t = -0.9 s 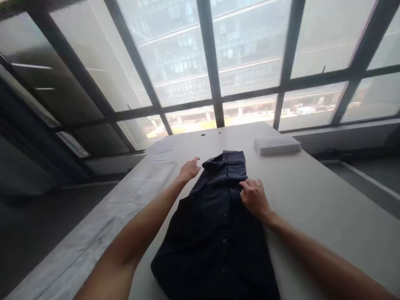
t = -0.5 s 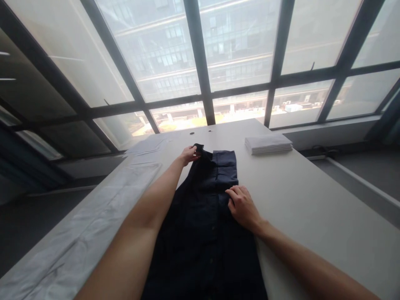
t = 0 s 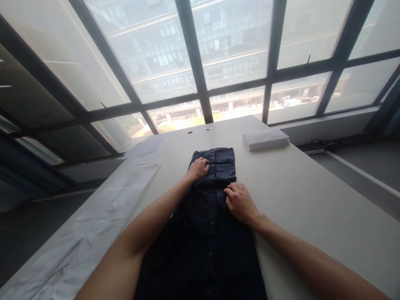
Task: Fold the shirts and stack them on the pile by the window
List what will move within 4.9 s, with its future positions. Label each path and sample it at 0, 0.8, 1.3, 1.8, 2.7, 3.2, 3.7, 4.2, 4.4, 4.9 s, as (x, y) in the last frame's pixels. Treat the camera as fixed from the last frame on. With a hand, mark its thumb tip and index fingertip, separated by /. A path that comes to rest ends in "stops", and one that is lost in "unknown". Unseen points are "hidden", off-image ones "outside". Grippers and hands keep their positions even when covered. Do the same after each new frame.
navy button-up shirt: (209, 215) (206, 220) (207, 222) (206, 216) (214, 215) (214, 216) (214, 220) (216, 209) (217, 208) (217, 196)
left hand: (208, 166)/(210, 164) (183, 214)/(184, 200) (189, 191)/(193, 183) (178, 172)/(176, 169) (205, 204)/(207, 192) (206, 206)/(206, 192) (202, 202)/(198, 188) (201, 179)/(198, 171) (199, 167)/(196, 162) (199, 158)/(196, 153)
right hand: (227, 197)/(223, 194) (214, 215)/(213, 197) (215, 215)/(213, 199) (215, 214)/(216, 197) (264, 189)/(263, 181) (232, 184)/(237, 172) (230, 190)/(234, 177) (228, 167)/(233, 163) (225, 162)/(228, 155) (223, 155)/(228, 148)

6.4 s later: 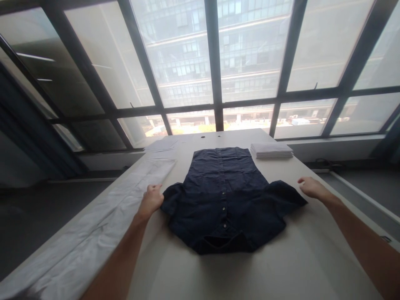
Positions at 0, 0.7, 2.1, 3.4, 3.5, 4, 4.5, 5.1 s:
left hand: (164, 194)/(165, 186) (190, 199)/(192, 189) (204, 205)/(205, 193) unknown

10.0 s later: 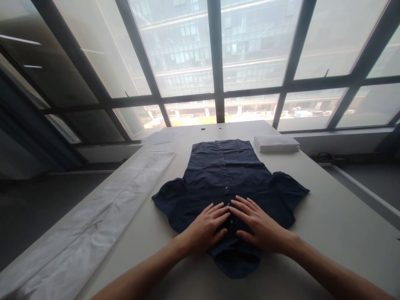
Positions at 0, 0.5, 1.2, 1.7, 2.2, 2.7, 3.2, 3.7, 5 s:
navy button-up shirt: (227, 187) (227, 187) (229, 189) (232, 195) stops
left hand: (225, 232)/(235, 214) (228, 265)/(235, 214) (227, 234)/(234, 210) unknown
right hand: (240, 234)/(228, 210) (246, 256)/(229, 212) (243, 236)/(229, 209) (237, 221)/(230, 201) (266, 181)/(251, 178) (312, 174)/(296, 167) (266, 181)/(251, 183) (266, 181)/(253, 182) (279, 177)/(264, 177)

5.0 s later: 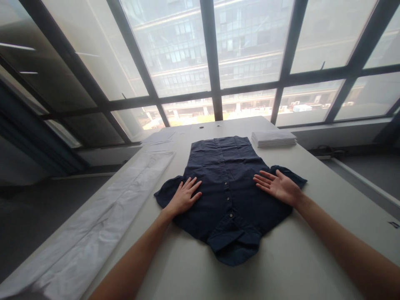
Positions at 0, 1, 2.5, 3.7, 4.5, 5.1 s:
left hand: (201, 193)/(202, 182) (200, 191)/(201, 179) (222, 188)/(220, 176) (218, 164)/(222, 163) (210, 159)/(212, 157) (224, 170)/(225, 164)
right hand: (276, 171)/(262, 171) (256, 187)/(256, 177) (245, 158)/(237, 160) (236, 166)/(227, 167) (236, 165)/(227, 167) (243, 160)/(235, 162)

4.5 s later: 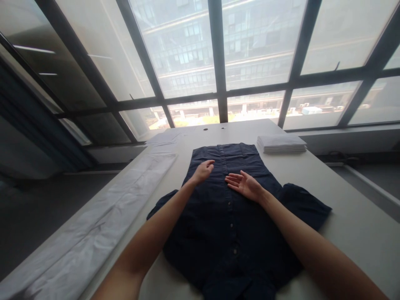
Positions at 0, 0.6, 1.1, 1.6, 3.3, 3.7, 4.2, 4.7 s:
left hand: (212, 164)/(215, 161) (226, 176)/(227, 169) (228, 177)/(228, 169) (227, 177)/(227, 169) (227, 177)/(228, 169) (220, 168)/(224, 165) (211, 149)/(214, 149) (205, 149)/(208, 148)
right hand: (239, 172)/(230, 173) (247, 166)/(238, 168) (238, 150)/(229, 153) (256, 142)/(249, 139) unknown

